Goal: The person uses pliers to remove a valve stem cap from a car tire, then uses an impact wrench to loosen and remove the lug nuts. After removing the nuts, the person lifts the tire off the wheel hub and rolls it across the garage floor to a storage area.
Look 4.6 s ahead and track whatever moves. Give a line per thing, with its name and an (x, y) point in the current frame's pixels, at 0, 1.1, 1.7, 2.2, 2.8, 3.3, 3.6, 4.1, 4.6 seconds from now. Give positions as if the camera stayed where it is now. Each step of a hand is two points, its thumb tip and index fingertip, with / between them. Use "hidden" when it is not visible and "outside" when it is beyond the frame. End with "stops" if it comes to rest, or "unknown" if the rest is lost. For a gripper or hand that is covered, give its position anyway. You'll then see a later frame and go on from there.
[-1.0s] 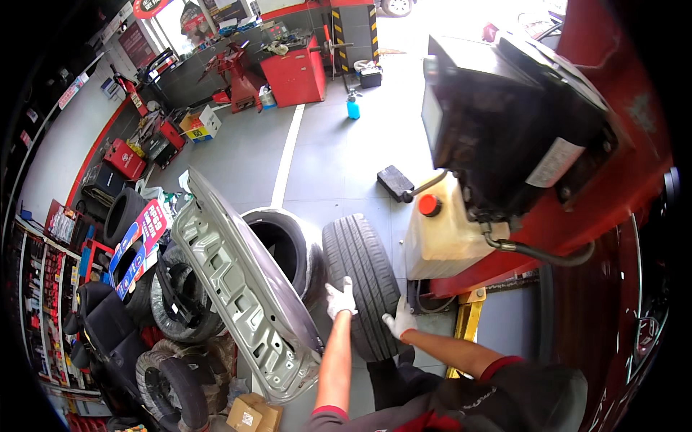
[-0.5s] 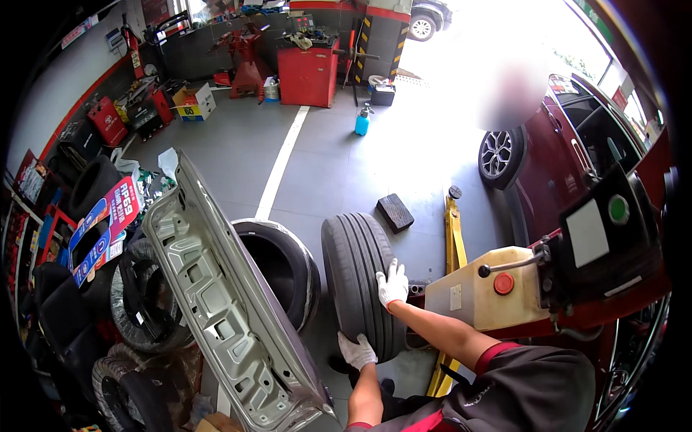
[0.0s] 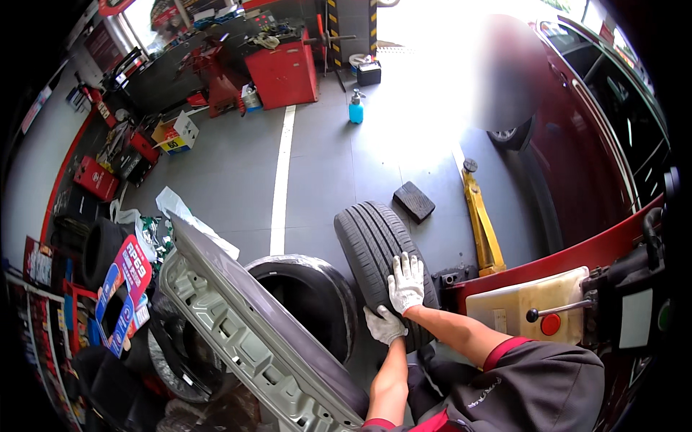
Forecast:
car tire on alloy wheel: (384, 272) (343, 215) (325, 197) (296, 186) (271, 150) (231, 161) (221, 159) (193, 147) (168, 144)
left hand: (381, 306)/(365, 309) (323, 223)/(317, 239) (305, 189)/(291, 204) (305, 218)/(297, 240) (254, 150)/(256, 176) (221, 172)/(223, 191) (235, 180)/(236, 201) (194, 156)/(190, 171) (161, 138)/(155, 146)
right hand: (391, 278)/(398, 258) (318, 190)/(323, 183) (329, 177)/(356, 173) (268, 165)/(290, 153) (281, 138)/(287, 130) (257, 161)/(271, 151) (225, 150)/(240, 138) (177, 143)/(188, 139) (181, 148)/(192, 143)

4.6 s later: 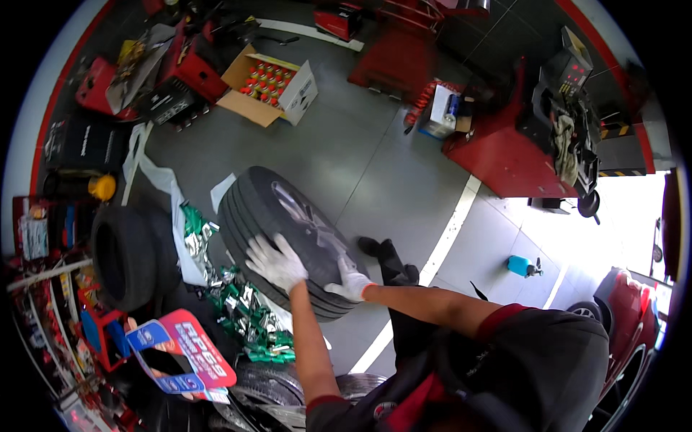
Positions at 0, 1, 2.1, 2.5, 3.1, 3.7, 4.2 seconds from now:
car tire on alloy wheel: (292, 243) (265, 182) (261, 165) (253, 164) (255, 166) (256, 183) (266, 171)
open cardboard box of red-capped cans: (269, 87) (269, 87) (280, 96) (272, 108) (317, 144) (432, 233) (432, 233)
left hand: (279, 236)/(257, 238) (192, 157)/(183, 157) (190, 147)/(185, 150) (184, 159)/(179, 165) (183, 158)/(179, 162) (177, 148)/(175, 153) (242, 172)/(238, 155)
right hand: (328, 289)/(344, 255) (193, 133)/(196, 139) (294, 91)/(301, 106) (304, 111)/(307, 117) (371, 136)/(374, 141) (473, 268)/(473, 274) (412, 310)/(408, 318)

